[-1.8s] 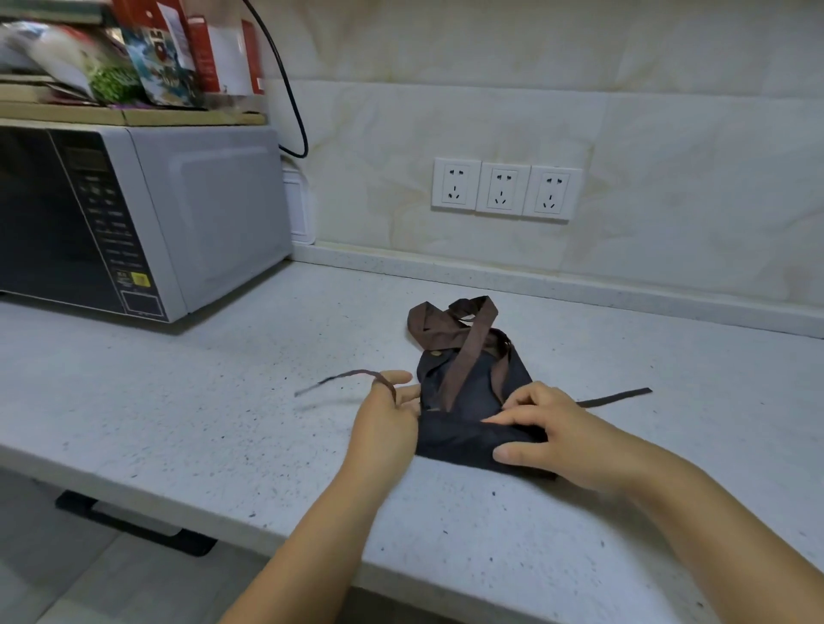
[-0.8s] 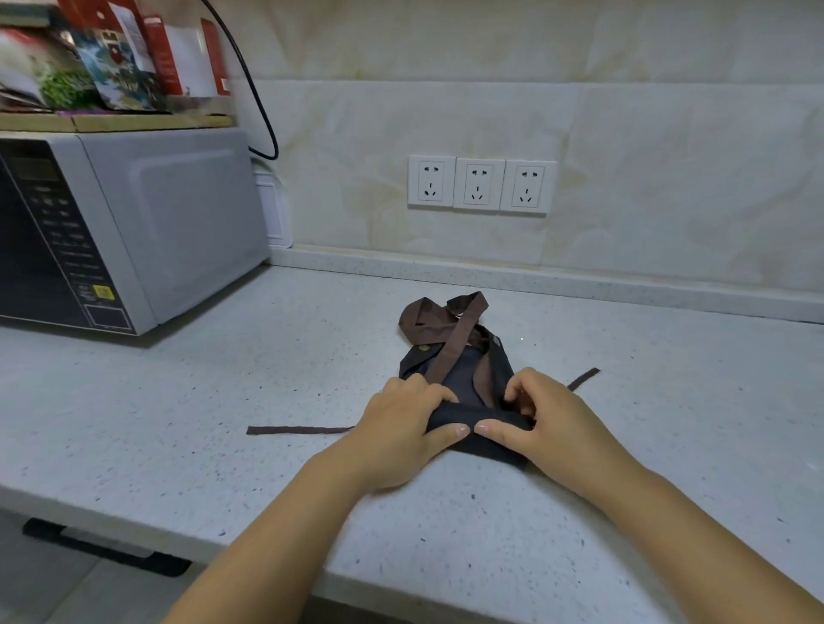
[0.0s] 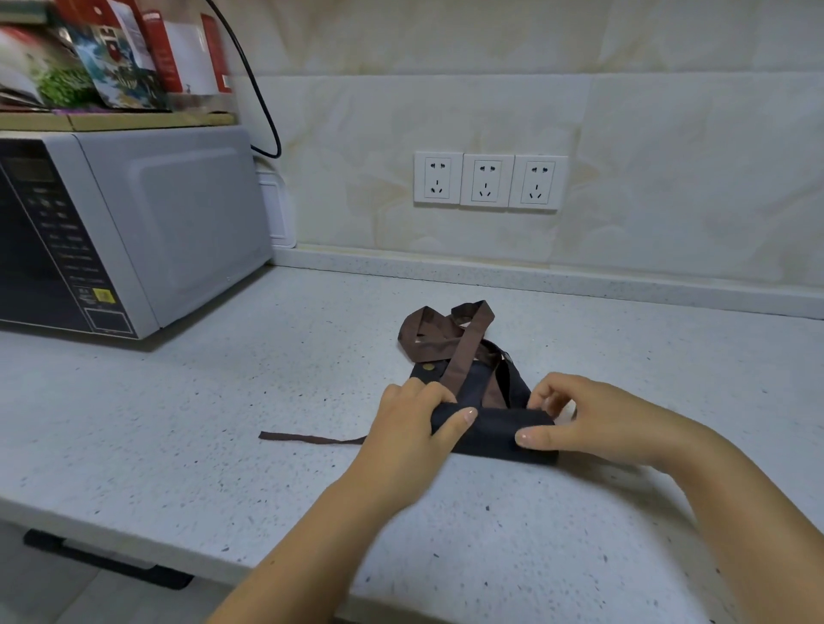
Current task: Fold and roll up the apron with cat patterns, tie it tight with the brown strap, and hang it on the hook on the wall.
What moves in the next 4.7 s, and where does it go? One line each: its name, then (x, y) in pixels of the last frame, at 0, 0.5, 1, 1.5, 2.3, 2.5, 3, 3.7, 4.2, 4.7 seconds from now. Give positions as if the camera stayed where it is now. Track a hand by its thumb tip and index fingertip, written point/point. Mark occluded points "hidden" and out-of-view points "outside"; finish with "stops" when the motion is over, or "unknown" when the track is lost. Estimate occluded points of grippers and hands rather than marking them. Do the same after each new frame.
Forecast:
dark cat-patterned apron with brown straps: (476, 414) (481, 404) (489, 414) (504, 416) (508, 417) (507, 414) (506, 413) (508, 416) (509, 409) (510, 395)
left hand: (469, 406)/(458, 408) (475, 400)/(456, 380) (460, 374)/(448, 411) (481, 390)/(474, 408) (484, 392)/(478, 418) (481, 397)/(476, 419) (477, 392)/(474, 397) (482, 385)/(475, 386) (483, 371)/(477, 385) (517, 404)/(498, 379)
right hand: (515, 432)/(530, 418) (501, 386)/(518, 403) (505, 402)/(516, 421) (480, 368)/(520, 384) (537, 346)/(542, 348) (550, 345)/(573, 331) (554, 320)/(560, 329) (501, 401)/(494, 393) (503, 391)/(533, 377) (531, 360)/(548, 381)

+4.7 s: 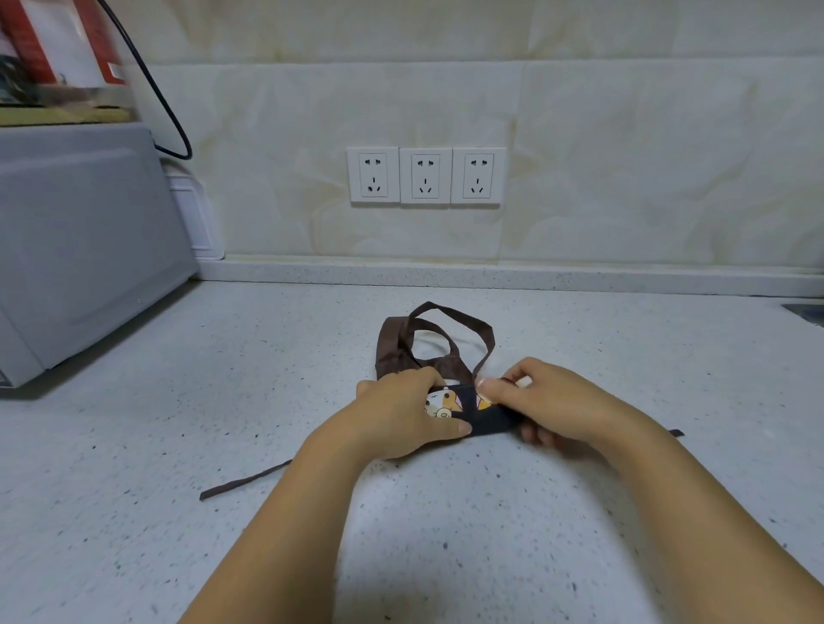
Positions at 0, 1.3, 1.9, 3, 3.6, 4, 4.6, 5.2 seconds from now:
dark cat-patterned apron with brown straps: (463, 408) (499, 405) (487, 367) (393, 336) (354, 328) (425, 347) (441, 363) (461, 397)
left hand: (471, 419)/(450, 391) (512, 424)/(516, 358) (508, 388)/(485, 318) (394, 315)/(400, 315) (367, 313)/(362, 316) (445, 333)/(449, 338) (461, 345)/(474, 342) (478, 398)/(495, 389)
right hand: (482, 369)/(502, 387) (526, 334)/(521, 318) (523, 318)/(495, 326) (443, 358)/(424, 374) (434, 372)/(441, 411) (464, 345)/(459, 342) (471, 340)/(470, 309) (479, 359)/(484, 392)

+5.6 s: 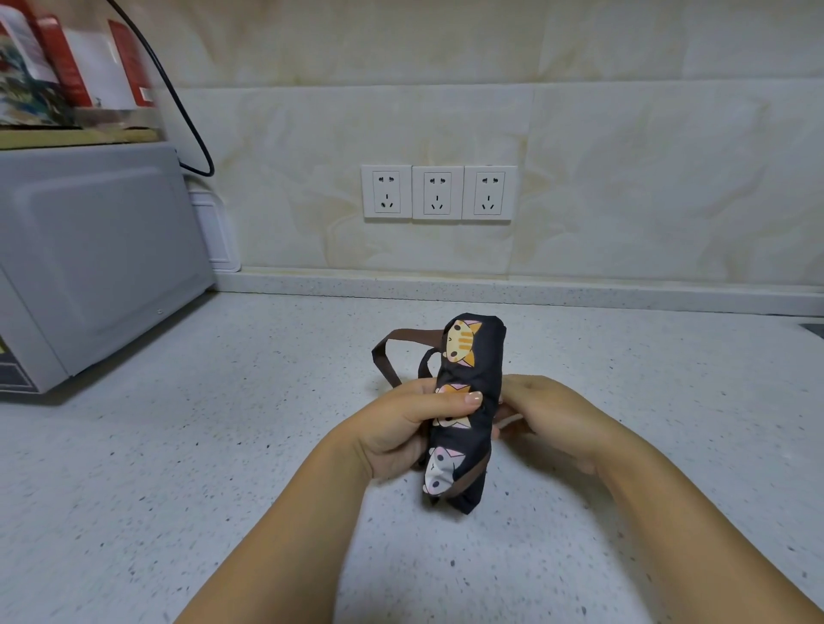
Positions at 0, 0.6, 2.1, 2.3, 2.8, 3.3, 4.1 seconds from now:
dark cat-patterned apron with brown straps: (462, 410) (449, 394) (459, 403) (463, 406) (461, 423) (466, 436) (466, 439)
left hand: (480, 405)/(497, 404) (474, 387)/(486, 378) (450, 371)/(434, 339) (462, 375)/(467, 373) (471, 374)/(458, 408) (464, 374)/(469, 404) (476, 409)/(481, 402)
right hand: (483, 388)/(477, 422) (484, 377)/(489, 399) (469, 403)/(471, 406) (478, 386)/(479, 385) (473, 391)/(478, 380) (473, 393)/(471, 390) (468, 433)/(472, 424)

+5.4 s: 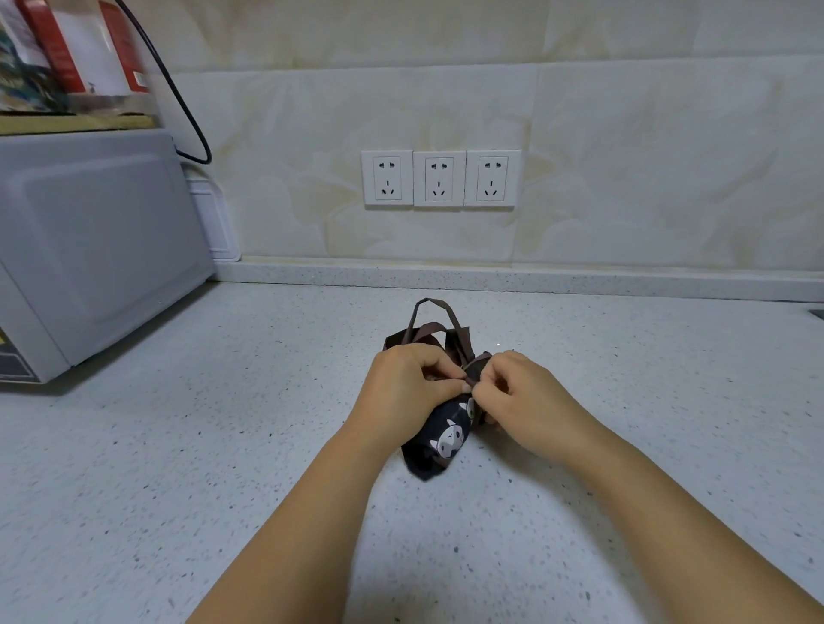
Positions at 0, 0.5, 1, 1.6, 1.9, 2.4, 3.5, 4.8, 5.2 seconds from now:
dark cat-patterned apron with brown straps: (452, 412) (460, 406) (467, 414) (492, 422) (506, 421) (498, 422) (480, 425) (476, 429) (438, 434)
left hand: (465, 385)/(464, 384) (440, 387)/(436, 383) (470, 373)/(466, 384) (400, 378)/(395, 376) (397, 358)/(407, 348) (435, 342)/(441, 319) (384, 297)/(409, 312) (489, 375)/(489, 316) (437, 335)/(441, 308)
right hand: (473, 381)/(486, 399) (494, 392)/(508, 420) (497, 380)/(508, 407) (473, 393)/(490, 336) (495, 385)/(499, 329) (484, 378)/(472, 344) (529, 327)/(528, 273) (495, 342)/(499, 334) (404, 373)/(416, 343)

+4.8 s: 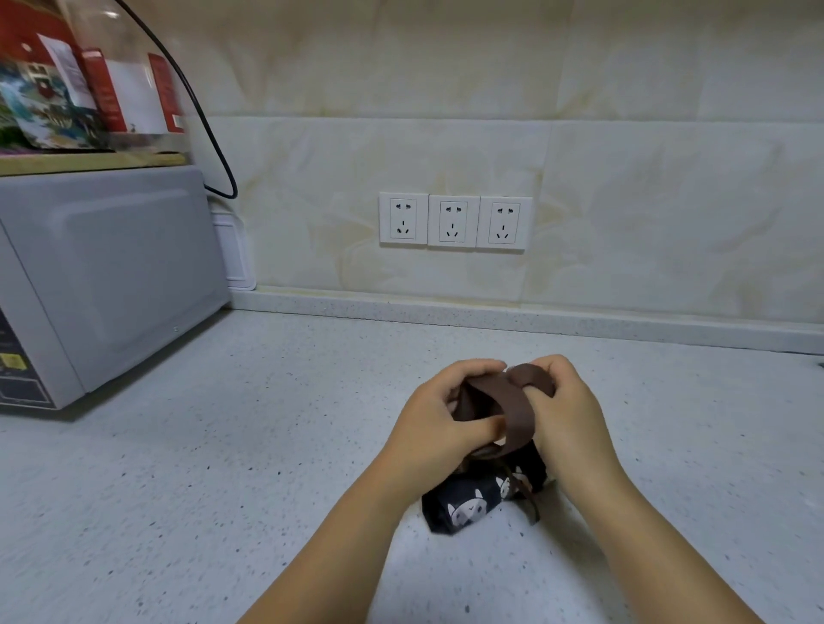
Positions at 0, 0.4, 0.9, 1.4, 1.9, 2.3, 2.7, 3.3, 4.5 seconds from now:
dark cat-patterned apron with brown straps: (489, 479) (452, 484) (407, 416) outside hidden hidden hidden hidden hidden
left hand: (503, 423)/(504, 364) (452, 380)/(457, 355) (405, 313)/(416, 304) outside unknown
right hand: (509, 390)/(513, 382) (421, 421)/(432, 388) (389, 323)/(387, 333) outside unknown

